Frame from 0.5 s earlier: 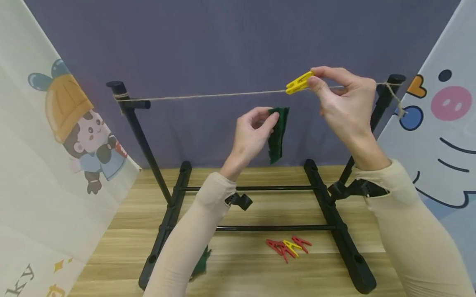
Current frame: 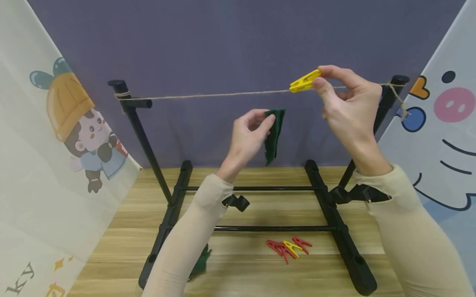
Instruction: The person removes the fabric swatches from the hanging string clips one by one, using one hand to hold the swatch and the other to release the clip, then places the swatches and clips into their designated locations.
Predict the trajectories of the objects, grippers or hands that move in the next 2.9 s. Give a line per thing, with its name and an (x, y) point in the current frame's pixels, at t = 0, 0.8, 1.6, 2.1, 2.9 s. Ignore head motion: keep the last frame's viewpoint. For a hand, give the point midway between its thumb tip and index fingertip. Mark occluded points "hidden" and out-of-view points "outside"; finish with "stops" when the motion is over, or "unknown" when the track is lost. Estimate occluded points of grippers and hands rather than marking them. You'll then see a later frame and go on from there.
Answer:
dark green fabric swatch: (274, 136) (268, 140) (267, 147) (261, 154) (262, 163)
yellow clothespin: (304, 82) (302, 97) (300, 116) (299, 127) (299, 147)
left hand: (276, 116) (271, 121) (271, 128) (265, 136) (264, 146)
right hand: (320, 74) (313, 91) (307, 112) (305, 126) (304, 148)

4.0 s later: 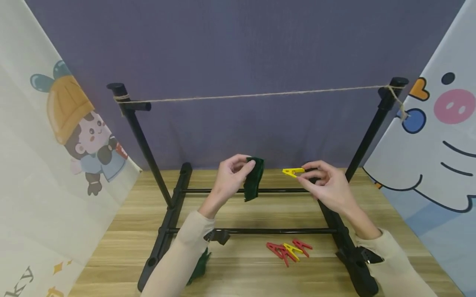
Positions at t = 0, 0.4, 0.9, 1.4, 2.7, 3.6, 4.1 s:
dark green fabric swatch: (254, 178) (252, 186) (251, 192) (242, 202) (230, 225) (212, 241) (205, 249)
yellow clothespin: (293, 172) (292, 179) (291, 188) (291, 197) (293, 235) (292, 246) (293, 249)
left hand: (257, 164) (254, 167) (253, 175) (244, 185) (234, 211) (215, 224) (210, 233)
right hand: (304, 175) (303, 183) (302, 192) (303, 201) (303, 240) (302, 250) (304, 254)

